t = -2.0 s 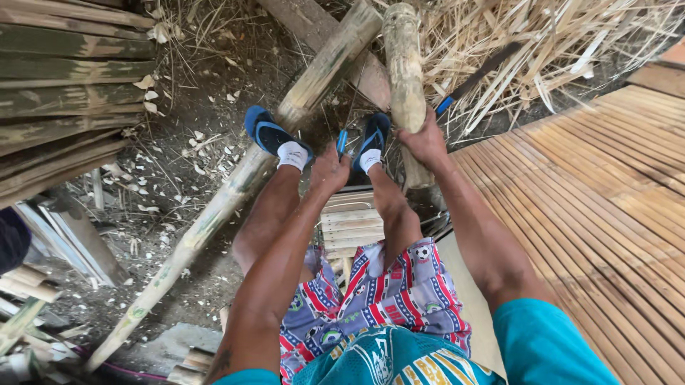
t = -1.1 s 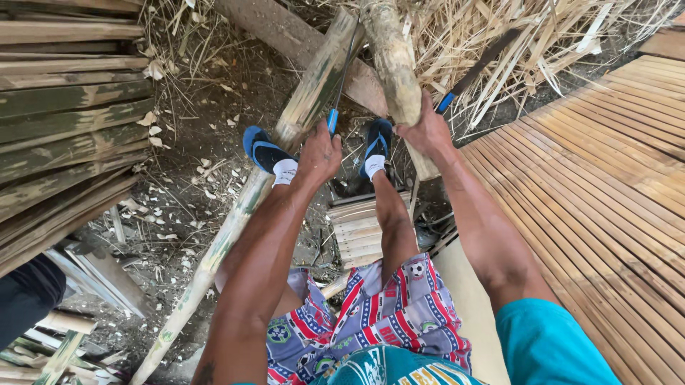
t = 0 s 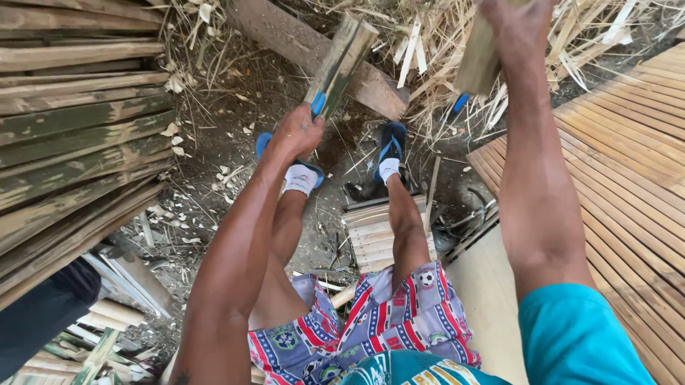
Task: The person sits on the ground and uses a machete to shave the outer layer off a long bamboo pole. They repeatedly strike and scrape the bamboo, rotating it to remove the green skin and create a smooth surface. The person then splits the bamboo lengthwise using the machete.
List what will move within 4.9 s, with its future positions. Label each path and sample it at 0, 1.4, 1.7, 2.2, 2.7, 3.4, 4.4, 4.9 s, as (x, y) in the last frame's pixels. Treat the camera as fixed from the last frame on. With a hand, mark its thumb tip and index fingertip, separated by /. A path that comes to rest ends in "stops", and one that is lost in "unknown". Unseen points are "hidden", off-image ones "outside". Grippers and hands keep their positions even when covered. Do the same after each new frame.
blue-handled machete: (330, 81) (317, 103) (316, 111) (308, 80) (290, 84) (290, 143) (280, 155) (276, 171)
wooden club: (487, 32) (448, 72) (421, 88) (466, 48) (441, 44) (422, 89) (429, 76) (405, 112)
left hand: (319, 117)/(310, 113) (306, 139)/(294, 126) (303, 148)/(294, 132) (297, 114)/(282, 100) (256, 104)/(253, 99) (264, 163)/(268, 162) (252, 175)/(256, 172) (249, 193)/(255, 189)
right hand: (475, 12)/outside (426, 102)/(470, 50) (414, 123)/(443, 83) (444, 49)/(488, 6) (431, 59)/(466, 7) (406, 110)/(451, 69) (390, 91)/(426, 57) (397, 122)/(434, 92)

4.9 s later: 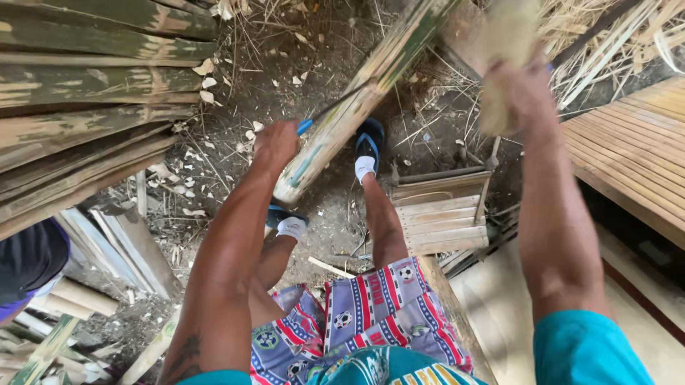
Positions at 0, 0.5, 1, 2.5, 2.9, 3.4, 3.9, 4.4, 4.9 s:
blue-handled machete: (323, 112) (296, 123) (293, 142) (297, 64) (287, 48) (292, 23) (279, 63) (254, 123) (255, 135)
wooden club: (507, 56) (359, 102) (325, 143) (331, 10) (358, 35) outside outside (362, 38) (288, 126)
left hand: (289, 132)/(295, 129) (264, 122)/(266, 122) (274, 149)/(270, 148) (279, 99)/(281, 79) (255, 79)/(252, 80) (245, 33)/(250, 35) (247, 86)/(251, 84) (222, 147)/(227, 139) (240, 148)/(238, 146)
right hand: (499, 65)/(549, 37) (372, 142)/(382, 95) (343, 145)/(357, 115) (357, 48)/outside (366, 87)/(396, 36) (364, 23)/outside outside (366, 85)/(380, 78) (293, 162)/(309, 139)

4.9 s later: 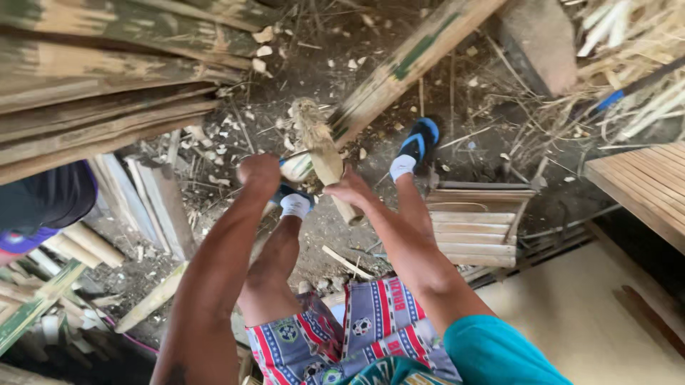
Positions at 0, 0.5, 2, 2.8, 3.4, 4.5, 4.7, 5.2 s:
blue-handled machete: (289, 158) (317, 167) hidden (291, 147) (304, 150) (287, 203) (289, 216) (271, 222)
wooden club: (324, 155) (377, 141) (343, 159) (327, 158) (452, 118) (331, 197) (448, 172) (301, 225)
left hand: (273, 169)/(270, 166) (295, 166)/(294, 164) (296, 165)/(295, 155) (269, 142)/(269, 131) (271, 171)/(274, 160) (263, 210)/(261, 209) (263, 232)/(264, 230) (251, 226)/(247, 223)
right hand: (324, 193)/(342, 170) (380, 183)/(400, 150) (349, 206)/(366, 176) (336, 205)/(347, 173) (410, 127)/(429, 116) (337, 223)/(348, 208) (437, 180)/(457, 174) (309, 251)/(322, 229)

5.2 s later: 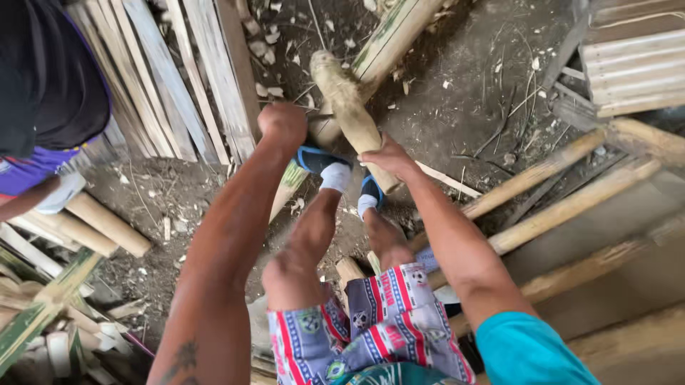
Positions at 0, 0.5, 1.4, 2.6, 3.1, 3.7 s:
blue-handled machete: (317, 117) (301, 118) (304, 155) (269, 175) (270, 172) (276, 197)
wooden club: (353, 118) (362, 118) (377, 120) (410, 130) (307, 172) (316, 195)
left hand: (294, 121)/(291, 119) (265, 151)/(265, 140) (273, 205)/(266, 193) (249, 196)/(243, 196) (244, 186)/(236, 188) (261, 213)/(258, 208)

